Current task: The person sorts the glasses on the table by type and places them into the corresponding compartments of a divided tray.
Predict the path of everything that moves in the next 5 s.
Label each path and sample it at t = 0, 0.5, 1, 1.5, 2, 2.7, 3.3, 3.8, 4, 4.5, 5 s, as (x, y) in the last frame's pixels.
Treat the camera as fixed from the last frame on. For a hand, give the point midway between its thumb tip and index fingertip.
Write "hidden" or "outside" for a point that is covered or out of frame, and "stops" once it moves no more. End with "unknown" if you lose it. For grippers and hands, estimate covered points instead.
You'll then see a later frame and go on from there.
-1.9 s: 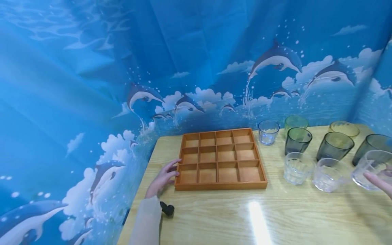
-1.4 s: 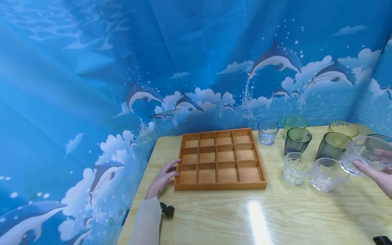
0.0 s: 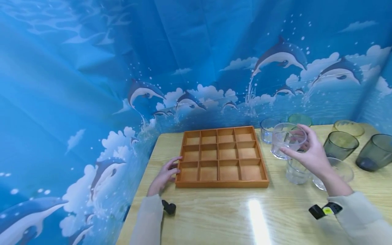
clear faceted glass: (288, 140) (263, 143) (247, 147) (234, 147) (225, 140) (216, 133) (209, 131) (209, 133) stops
right hand: (289, 136) (264, 140) (247, 143) (234, 142) (225, 135) (217, 128) (209, 126) (209, 131) (209, 132) (214, 133) (218, 136)

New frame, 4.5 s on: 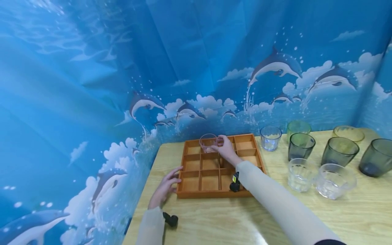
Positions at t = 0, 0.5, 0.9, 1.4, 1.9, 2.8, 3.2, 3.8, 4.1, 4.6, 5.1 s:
right hand: (214, 141) (218, 143) (223, 145) (232, 154) (245, 163) (292, 167) (331, 165) (353, 167) (345, 172) (337, 174) (336, 174)

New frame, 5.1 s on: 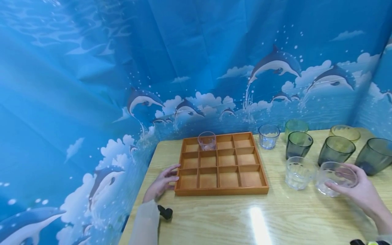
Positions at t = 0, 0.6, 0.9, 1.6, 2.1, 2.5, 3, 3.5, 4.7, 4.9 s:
clear faceted glass: (336, 179) (340, 167) (337, 158) (304, 153) (276, 156) (261, 157) (245, 154) (236, 150) (225, 137) (224, 136)
right hand: (333, 172) (340, 161) (335, 155) (302, 151) (273, 153) (259, 152) (242, 148) (233, 146) (224, 131) (224, 130)

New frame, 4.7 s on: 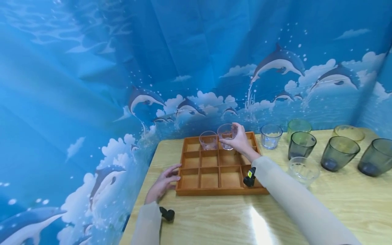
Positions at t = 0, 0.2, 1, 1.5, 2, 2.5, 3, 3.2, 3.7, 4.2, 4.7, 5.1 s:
right hand: (226, 131) (225, 130) (227, 132) (227, 136) (232, 138) (235, 145) (243, 151) (247, 154) (264, 157) (289, 162) (317, 163) (323, 165)

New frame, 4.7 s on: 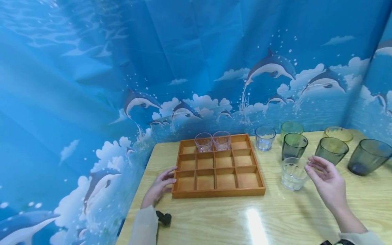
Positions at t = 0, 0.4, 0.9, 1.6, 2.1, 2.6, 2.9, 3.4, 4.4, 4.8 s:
clear faceted glass: (295, 174) (295, 174) (295, 174) (296, 173) (296, 173) (295, 175) (293, 174) (286, 169) (265, 156) (258, 150)
right hand: (309, 162) (314, 165) (307, 168) (300, 170) (299, 170) (297, 171) (295, 171) (288, 167) (266, 151) (259, 145)

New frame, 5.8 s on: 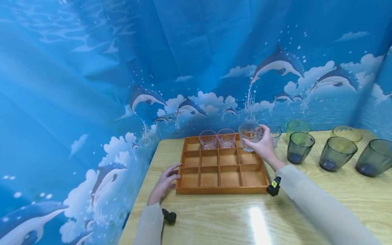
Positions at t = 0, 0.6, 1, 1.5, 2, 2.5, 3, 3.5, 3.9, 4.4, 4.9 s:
right hand: (252, 132) (249, 128) (247, 127) (247, 128) (247, 131) (251, 132) (255, 135) (260, 142) (268, 148) (294, 152) (313, 149)

